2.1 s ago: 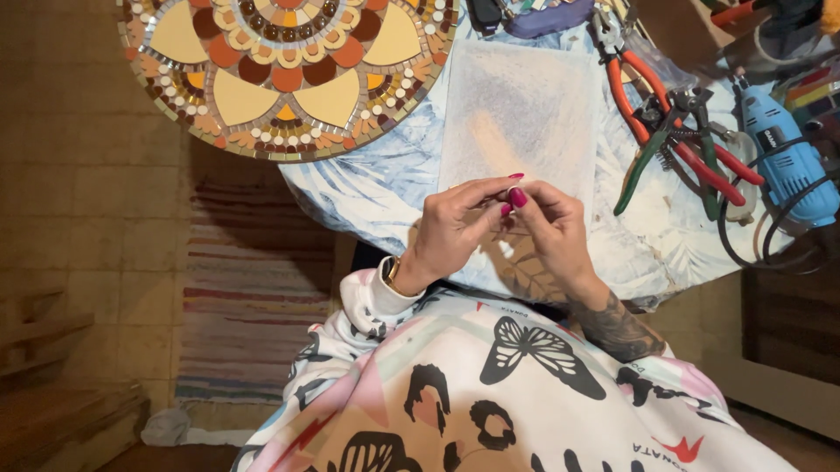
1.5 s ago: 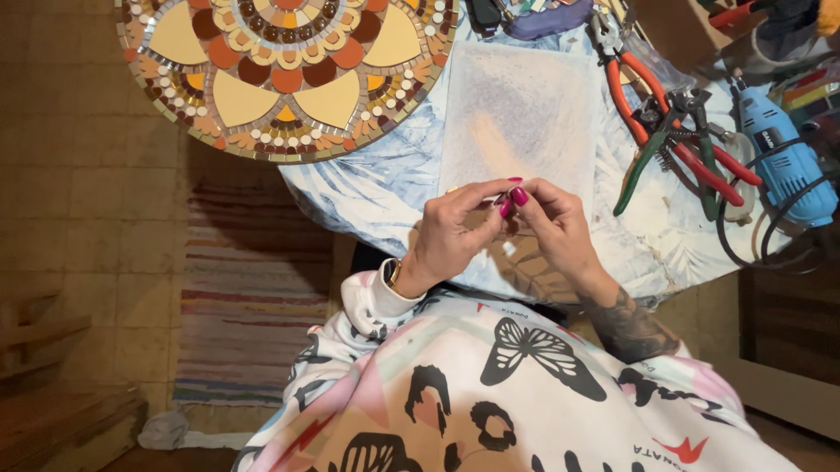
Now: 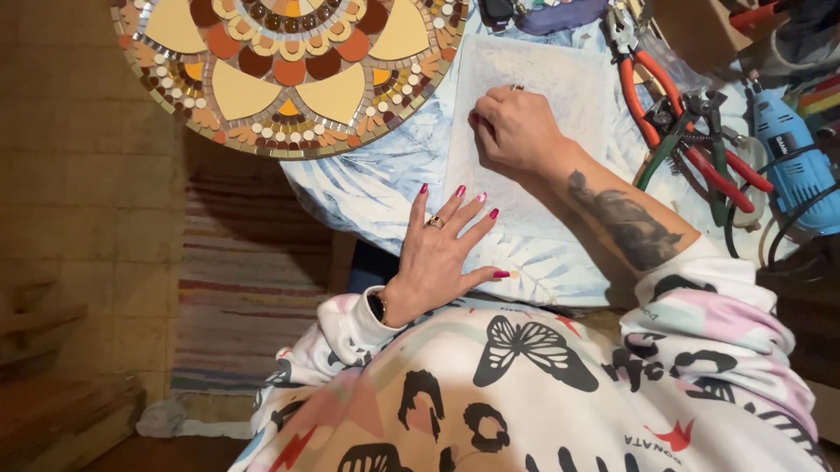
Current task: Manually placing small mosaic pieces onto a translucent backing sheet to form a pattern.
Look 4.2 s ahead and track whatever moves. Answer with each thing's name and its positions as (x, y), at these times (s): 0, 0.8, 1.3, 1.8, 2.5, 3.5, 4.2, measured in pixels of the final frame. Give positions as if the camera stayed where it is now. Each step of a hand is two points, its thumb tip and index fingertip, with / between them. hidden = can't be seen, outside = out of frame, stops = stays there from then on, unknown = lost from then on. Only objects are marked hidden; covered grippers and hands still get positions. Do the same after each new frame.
left hand: (499, 274)/(492, 217) (495, 281)/(491, 217) (510, 241)/(504, 188) (517, 211)/(531, 179) (517, 215)/(524, 184) (505, 262)/(500, 209) (506, 266)/(500, 209)
right hand: (478, 127)/(488, 129) (476, 147)/(484, 146) (551, 204)/(558, 200) (533, 194)/(523, 198) (531, 195)/(525, 207) (478, 128)/(493, 131) (482, 151)/(495, 151)

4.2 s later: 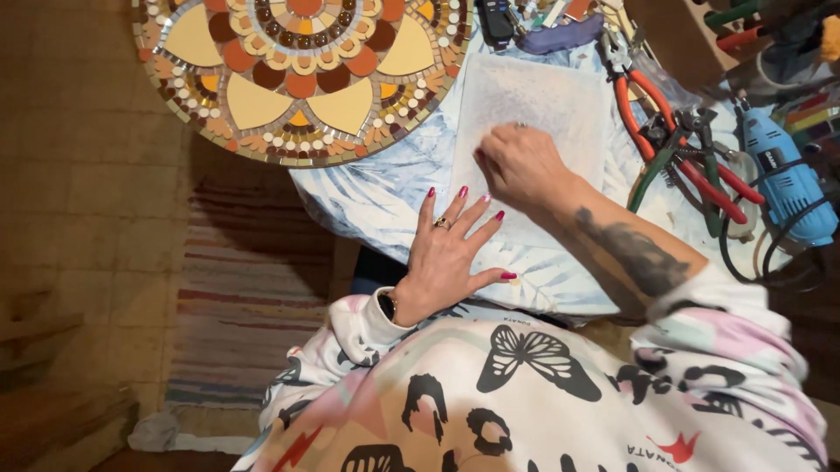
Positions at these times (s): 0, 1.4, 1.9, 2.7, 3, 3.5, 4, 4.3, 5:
small dark brown mosaic tile: hidden (521, 198) (518, 215) (514, 223) (513, 225) (521, 223) (508, 219) (517, 216) (511, 222)
left hand: (504, 275)/(498, 219) (518, 227)/(522, 182) (513, 227)/(522, 198) (509, 237)/(531, 208) (510, 239)/(530, 206) (506, 242)/(531, 207) (503, 233)/(518, 207) (501, 232)/(512, 210) (503, 238)/(513, 210)
right hand: (481, 163)/(493, 163) (532, 198)/(512, 201) (527, 224)/(506, 213) (524, 224)/(504, 224) (524, 227)/(504, 229) (532, 226)/(506, 227) (517, 223)/(503, 228) stops

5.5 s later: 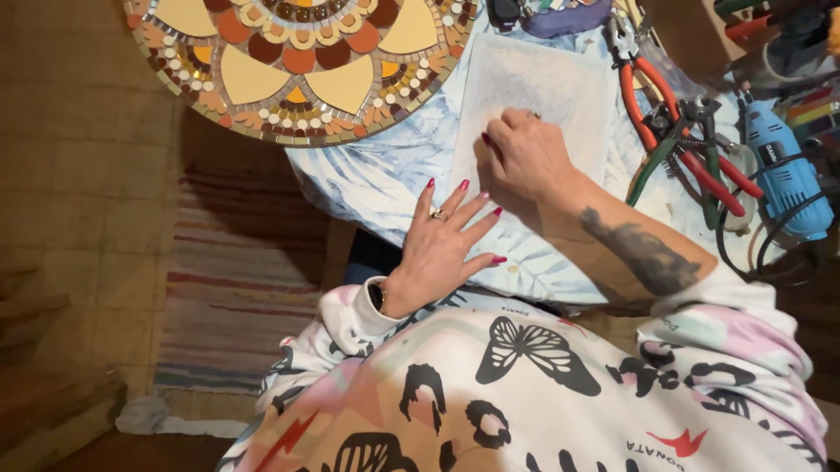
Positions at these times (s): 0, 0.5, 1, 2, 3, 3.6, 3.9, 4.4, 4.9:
left hand: (496, 258)/(495, 214) (498, 263)/(497, 215) (499, 265)/(496, 218) (497, 257)/(498, 216) (499, 266)/(497, 218) (519, 234)/(523, 188) (520, 226)/(534, 194) (521, 228)/(529, 199) (503, 258)/(503, 215)
right hand: (487, 144)/(498, 144) (517, 195)/(522, 191) (489, 149)/(503, 151) (541, 200)/(543, 197) (494, 163)/(508, 169) (547, 207)/(543, 220) (536, 208)/(527, 215) (539, 209)/(526, 219) (529, 206)/(538, 208)

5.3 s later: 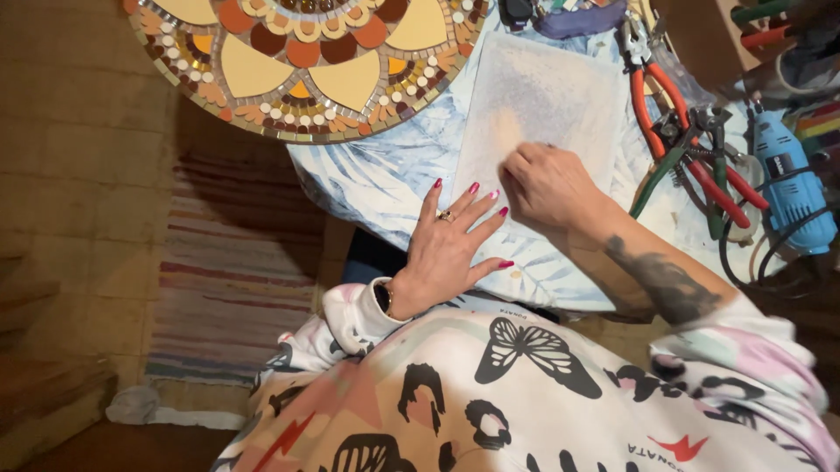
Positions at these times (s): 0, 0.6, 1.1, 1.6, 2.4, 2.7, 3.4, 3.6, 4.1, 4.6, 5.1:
small dark brown mosaic tile: hidden hidden hidden (520, 206) (518, 211) (516, 210) (503, 203) (499, 200) hidden hidden hidden
left hand: (504, 264)/(500, 217) (503, 265)/(500, 215) (516, 239)/(517, 183) (509, 224)/(524, 195) (510, 209)/(525, 205) (508, 216)/(528, 197) (496, 218)/(510, 189) (495, 218)/(507, 189) (499, 238)/(504, 187) (500, 266)/(500, 219) (504, 270)/(500, 217)
right hand: (505, 173)/(513, 173) (510, 174)/(521, 176) (534, 209)/(530, 213) (527, 208)/(513, 215) (515, 219)/(506, 212) (523, 213)/(508, 209) (513, 212)/(497, 209) (512, 219)/(497, 215) (523, 198)/(514, 206) (492, 122)/(504, 127) (553, 224)/(552, 212)

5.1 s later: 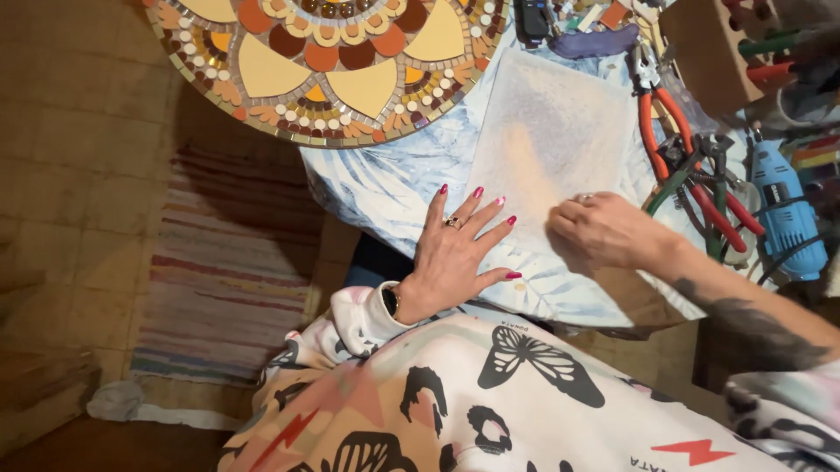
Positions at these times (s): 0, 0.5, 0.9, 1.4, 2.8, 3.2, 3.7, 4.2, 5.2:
small dark brown mosaic tile: hidden (523, 206) (521, 211) (520, 217) (508, 226) (507, 227) hidden hidden hidden
left hand: (512, 275)/(509, 222) (508, 229)/(524, 187) (507, 228)/(526, 198) (512, 231)/(530, 202) (499, 237)/(517, 213) (502, 240)/(518, 214) (500, 269)/(506, 230) stops
right hand: (560, 231)/(559, 219) (529, 211)/(518, 221) (529, 215)/(515, 225) (529, 224)/(509, 226) (522, 230)/(497, 232) (516, 229)/(494, 234) (516, 206)/(525, 209) (517, 210)/(530, 214) (505, 178)/(519, 183)

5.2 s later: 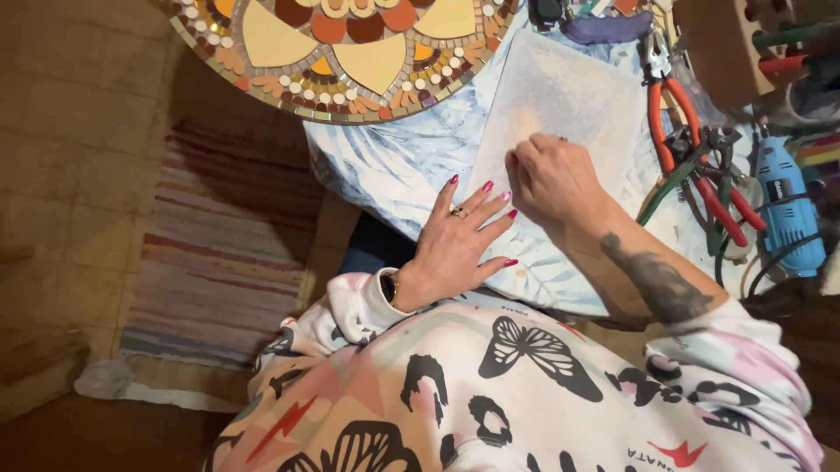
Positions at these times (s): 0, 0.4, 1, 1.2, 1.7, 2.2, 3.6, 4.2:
left hand: (506, 262)/(507, 219) (519, 250)/(515, 204) (519, 225)/(536, 193) (521, 225)/(536, 196) (518, 227)/(536, 198) (514, 246)/(520, 210) (510, 254)/(520, 216) (510, 257)/(518, 219)
right hand: (515, 168)/(529, 173) (565, 235)/(555, 222) (535, 212)/(516, 218) (535, 213)/(516, 218) (533, 213)/(515, 222) (540, 162)/(545, 159) (571, 231)/(562, 221) (519, 153)/(531, 154)

